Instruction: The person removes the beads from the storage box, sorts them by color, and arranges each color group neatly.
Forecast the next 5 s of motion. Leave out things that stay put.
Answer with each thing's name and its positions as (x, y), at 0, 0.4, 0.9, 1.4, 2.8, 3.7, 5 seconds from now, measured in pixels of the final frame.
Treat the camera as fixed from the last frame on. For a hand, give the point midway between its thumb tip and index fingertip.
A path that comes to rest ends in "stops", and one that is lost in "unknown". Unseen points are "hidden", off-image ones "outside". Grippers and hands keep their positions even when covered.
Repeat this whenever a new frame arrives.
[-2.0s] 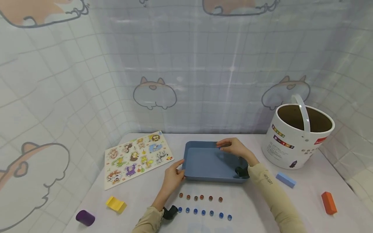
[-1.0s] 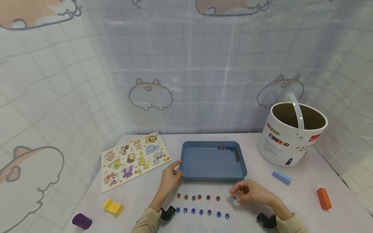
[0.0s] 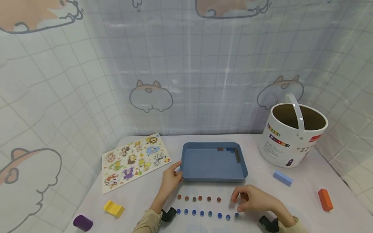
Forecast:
blue glass bead: hidden hidden hidden hidden (241, 152) (245, 215) (245, 217)
right hand: (231, 208) (235, 167) (222, 144) (223, 148) (236, 153) (242, 217) (224, 165)

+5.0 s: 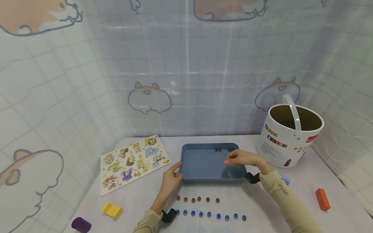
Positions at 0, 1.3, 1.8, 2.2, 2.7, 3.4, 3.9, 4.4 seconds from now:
red glass bead: hidden hidden hidden hidden (208, 150) (229, 183) (225, 198) (225, 201)
right hand: (223, 165) (199, 148) (196, 153) (197, 153) (203, 150) (223, 185) (220, 202) (220, 204)

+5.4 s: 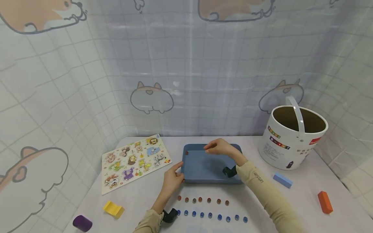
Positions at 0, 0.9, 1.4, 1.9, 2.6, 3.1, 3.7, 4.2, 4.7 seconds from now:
red glass bead: (187, 153) (188, 153) (190, 153) (205, 148) (231, 171) (236, 190) (235, 202) stops
right hand: (200, 151) (183, 154) (182, 152) (199, 147) (227, 171) (233, 192) (231, 205) (235, 200) (234, 164)

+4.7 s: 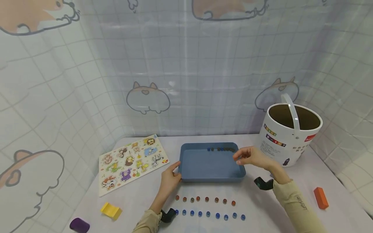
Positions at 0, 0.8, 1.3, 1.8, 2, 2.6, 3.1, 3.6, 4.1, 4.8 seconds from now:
reddish-brown glass bead: hidden hidden hidden hidden hidden hidden (228, 150) (242, 173) (241, 189) (241, 202)
right hand: (231, 162) (206, 146) (207, 151) (213, 151) (214, 152) (214, 148) (223, 150) (237, 174) (237, 191) (235, 205)

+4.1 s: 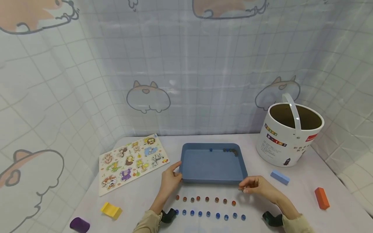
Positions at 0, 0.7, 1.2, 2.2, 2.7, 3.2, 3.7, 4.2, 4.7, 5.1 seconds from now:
reddish-brown glass bead: (241, 189) (241, 202) stops
blue glass bead: (211, 150) (211, 150) (211, 150) (211, 150) (209, 150) (212, 150) (215, 144) (232, 152) (247, 181) (250, 202)
right hand: (237, 191) (236, 205) (241, 176) (215, 149) (204, 149) (207, 153) (210, 146) (227, 153) (243, 182) (245, 205)

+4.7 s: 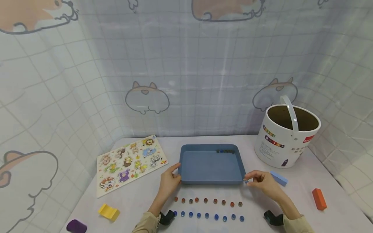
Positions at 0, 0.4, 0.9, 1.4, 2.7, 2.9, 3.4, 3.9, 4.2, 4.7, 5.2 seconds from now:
blue glass bead: (246, 182) (248, 203) (251, 218) stops
reddish-brown glass bead: (218, 151) (218, 151) (218, 151) (218, 151) (216, 150) (217, 151) (218, 148) (236, 155) (244, 166) (250, 196) (249, 204)
right hand: (242, 183) (244, 206) (245, 222) (247, 184) (210, 151) (211, 153) (213, 149) (231, 155) (240, 167) (246, 198) (243, 207)

